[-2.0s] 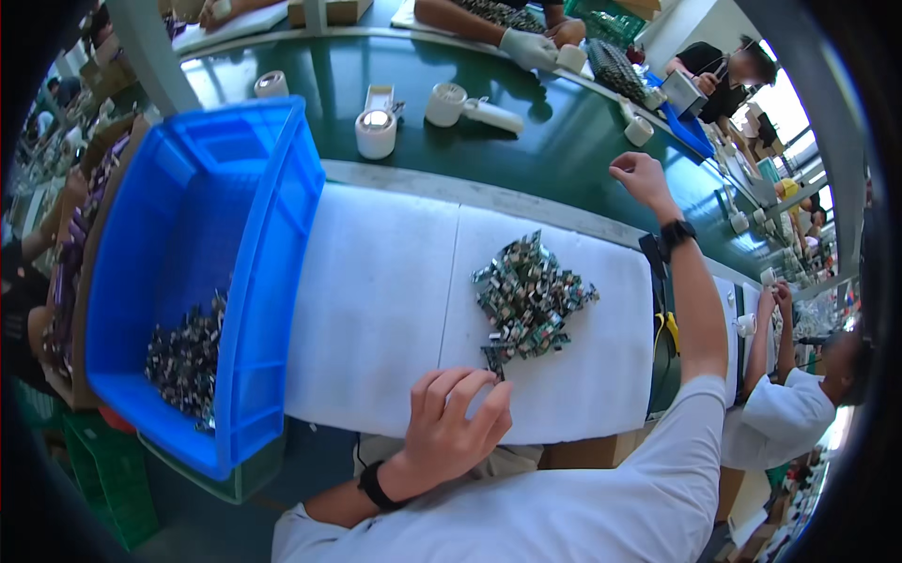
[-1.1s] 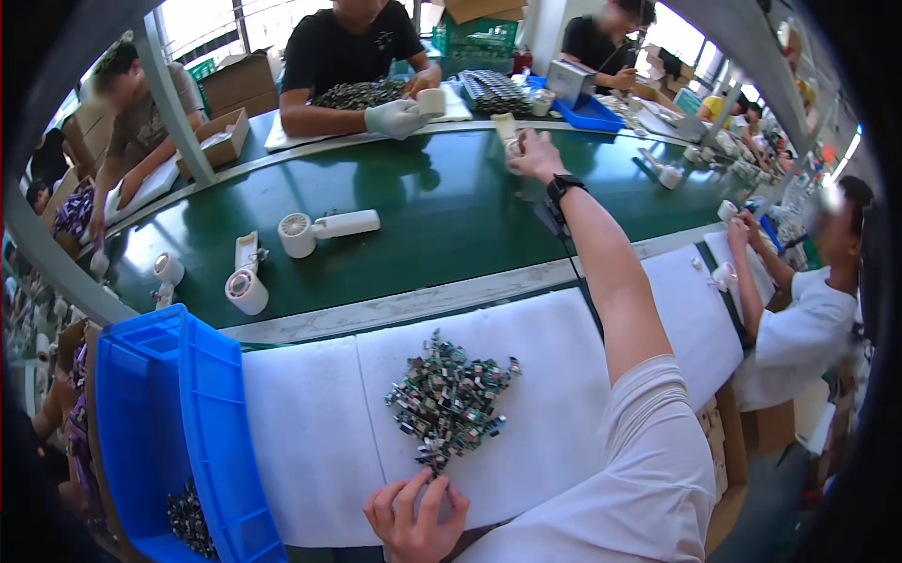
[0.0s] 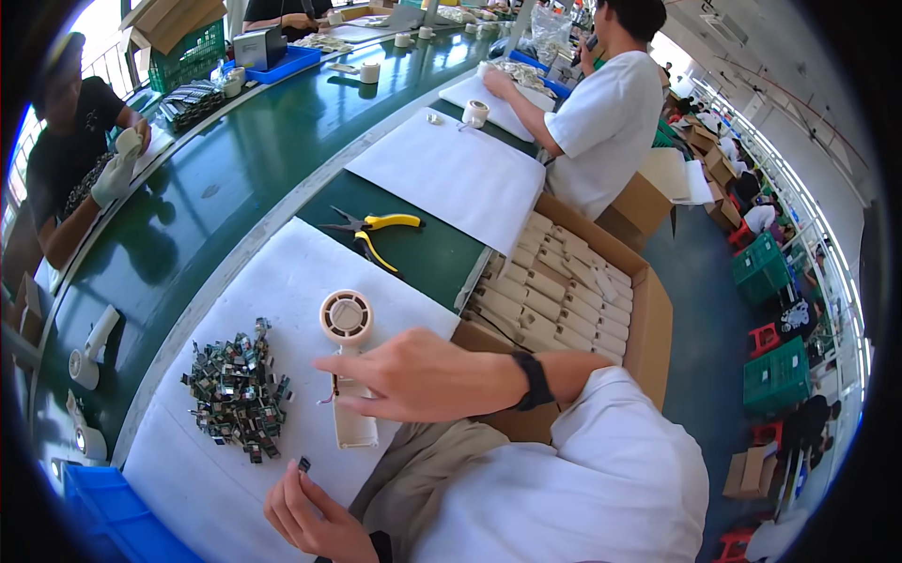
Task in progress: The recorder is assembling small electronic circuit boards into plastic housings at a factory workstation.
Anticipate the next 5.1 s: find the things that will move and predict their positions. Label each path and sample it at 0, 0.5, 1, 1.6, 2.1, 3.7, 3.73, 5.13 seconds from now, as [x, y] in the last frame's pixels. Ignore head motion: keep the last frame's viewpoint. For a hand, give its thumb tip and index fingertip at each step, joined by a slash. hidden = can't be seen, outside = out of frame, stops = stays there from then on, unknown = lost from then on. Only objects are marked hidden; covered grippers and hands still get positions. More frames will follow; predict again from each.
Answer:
white handheld fan housing: [350, 363] [335, 376] [359, 415] [361, 410] [359, 412] [351, 419] [351, 419] [328, 448]
small green circuit board: [304, 464] [309, 449] [335, 450] [333, 431] [356, 429] [361, 426] stops
left hand: [313, 473]/[295, 469] [316, 454]/[299, 438] [347, 460]/[327, 444] [333, 442]/[313, 417] [353, 445]/[339, 422] [355, 442]/[346, 420] [355, 442]/[346, 421] [368, 447]/[354, 429]
right hand: [366, 403]/[340, 377] [357, 391]/[338, 378] [373, 417]/[349, 411] [372, 419]/[351, 413] [378, 423]/[368, 418] [379, 416]/[371, 413] [379, 416]/[369, 413] [366, 393]/[318, 346]

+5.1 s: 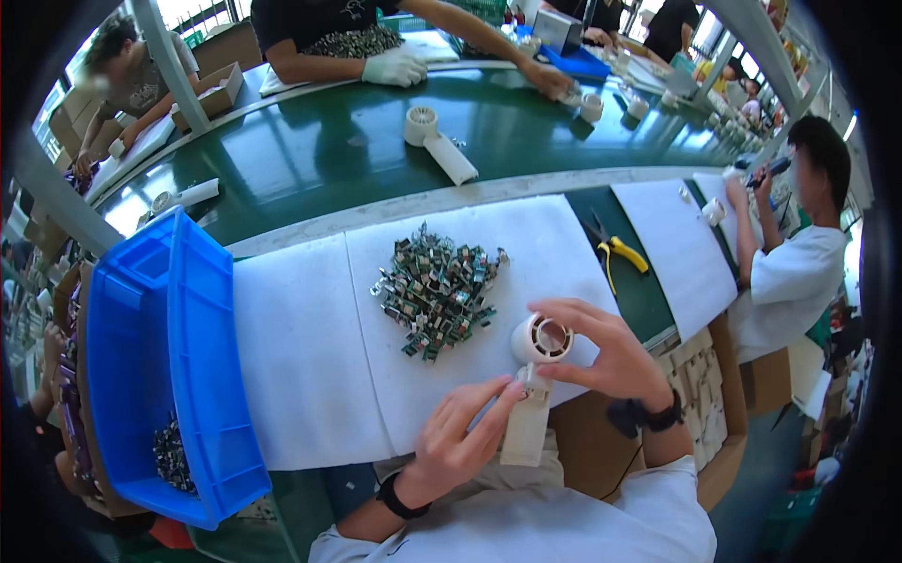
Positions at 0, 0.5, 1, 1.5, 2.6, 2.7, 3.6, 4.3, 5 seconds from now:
white handheld fan housing: [533, 383] [520, 145] [510, 165] stops
yellow-handled pliers: [612, 249] [612, 249] [612, 249] [635, 274] [655, 385] [653, 384] [657, 382] [595, 456] [370, 490]
left hand: [499, 408]/[515, 386] [515, 403]/[525, 390] [516, 409]/[529, 400] [564, 458]/[577, 446] [535, 452]/[543, 443] [534, 451]/[543, 440] [556, 412]/[565, 404] [561, 411]/[574, 404] [407, 489]/[395, 449]
right hand: [547, 366]/[543, 304] [547, 163]/[554, 144] [613, 257]/[625, 222] [626, 302]/[648, 267] [643, 398]/[661, 369] [642, 398]/[659, 371] [647, 392]/[662, 366] [590, 460]/[594, 440] [407, 493]/[374, 451]

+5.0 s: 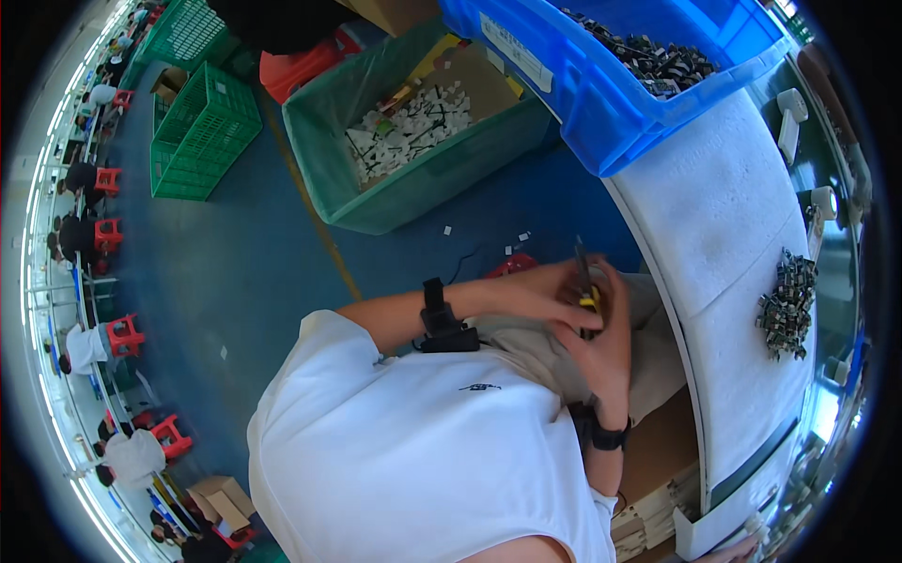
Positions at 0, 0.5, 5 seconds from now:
yellow-handled pliers: [588, 293] [512, 265] hidden
left hand: [594, 332]/[611, 296] [517, 236]/[533, 250] unknown
right hand: [563, 325]/[602, 275] [540, 307]/[550, 260] unknown

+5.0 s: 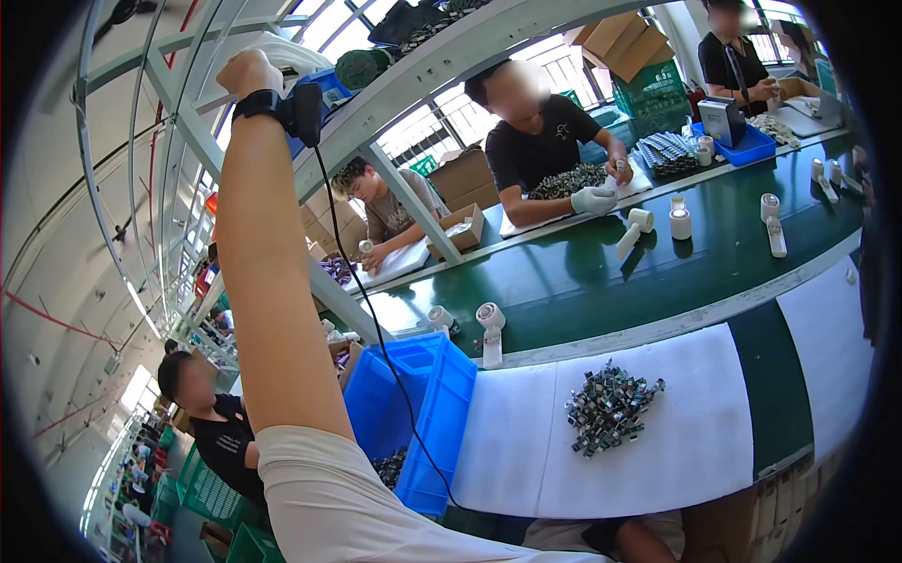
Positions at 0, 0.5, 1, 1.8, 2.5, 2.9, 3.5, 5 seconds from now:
white glove: [293, 56] [258, 49] [297, 168] outside [481, 546] [514, 534] [517, 540] [484, 545]
left hand: [265, 54]/[250, 61] [253, 54]/[242, 55] [222, 108]/[241, 98] outside [455, 536]/[458, 540] [498, 528]/[504, 523] [508, 550]/[512, 544] [478, 546]/[495, 532]

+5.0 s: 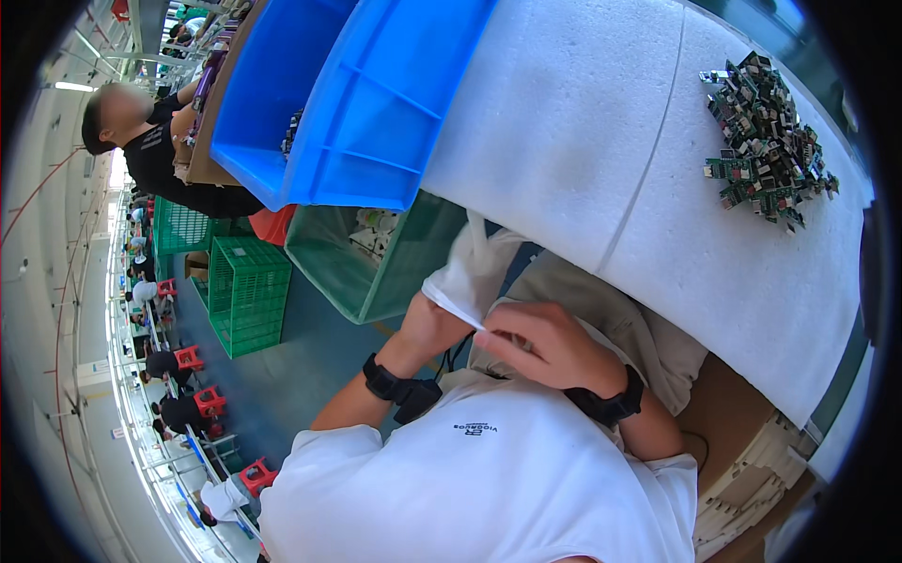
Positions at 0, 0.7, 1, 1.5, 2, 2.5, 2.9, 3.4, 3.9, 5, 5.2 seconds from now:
white glove: [469, 274] [474, 278] [474, 284] [456, 272] [464, 269] [468, 256] [482, 253] [494, 256] [478, 266] [459, 259] [472, 246]
left hand: [461, 276]/[489, 251] [462, 253]/[489, 238] [472, 249]/[504, 244] [427, 232]/[493, 232] [437, 234]/[495, 220] [434, 240]/[478, 221] [505, 244]/[510, 222] [513, 246]/[519, 233] [509, 236]/[512, 225] [489, 236]/[488, 221] [487, 242]/[486, 231]
right hand: [481, 355]/[497, 353] [518, 277]/[531, 262] [535, 272]/[545, 260] [546, 263]/[553, 244] [553, 263]/[565, 238] [477, 301]/[503, 291] [477, 304]/[495, 299] [485, 297]/[501, 292] [497, 276]/[511, 293] [509, 267]/[507, 265] [524, 250]/[528, 230]

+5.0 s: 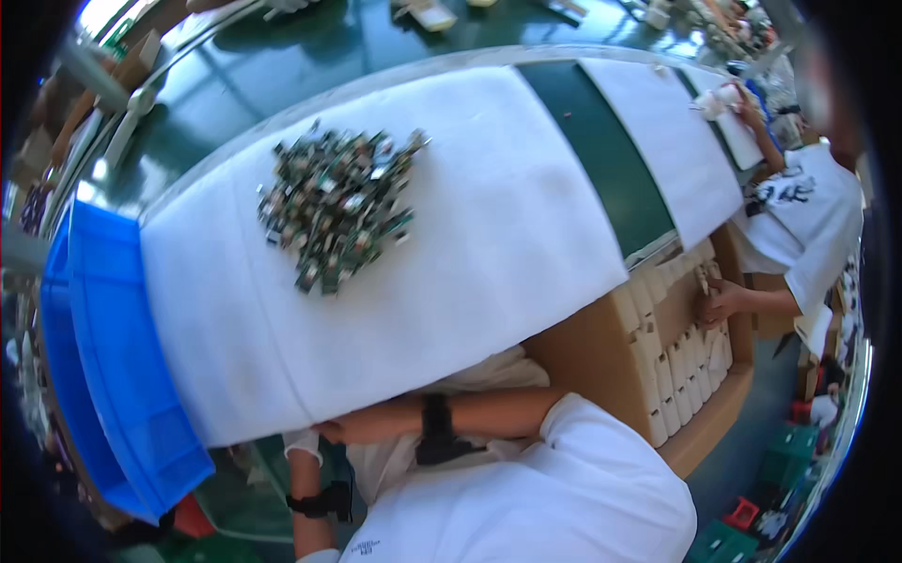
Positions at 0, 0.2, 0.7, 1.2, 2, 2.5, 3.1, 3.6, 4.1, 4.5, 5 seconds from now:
white glove: [302, 442] [298, 427] hidden hidden [315, 402] [318, 389] [306, 405] [295, 420] [292, 416] [305, 413] [281, 441]
left hand: [310, 404]/[302, 392] [315, 407]/[309, 400] [326, 389]/[316, 368] [332, 365]/[323, 342] [348, 410]/[352, 394] [360, 379]/[358, 357] [348, 370]/[340, 345] [317, 391]/[311, 378] [308, 392]/[296, 376] [288, 397]/[285, 368] [236, 414]/[265, 367]
right hand: [320, 427]/[323, 423] [306, 415]/[299, 397] [303, 422]/[292, 406] [312, 404]/[299, 390] [315, 416]/[314, 400] [309, 385]/[313, 378] [321, 384]/[320, 381] [322, 433]/[302, 409] [310, 417]/[304, 397] [308, 393]/[314, 398] [308, 471]/[305, 461]

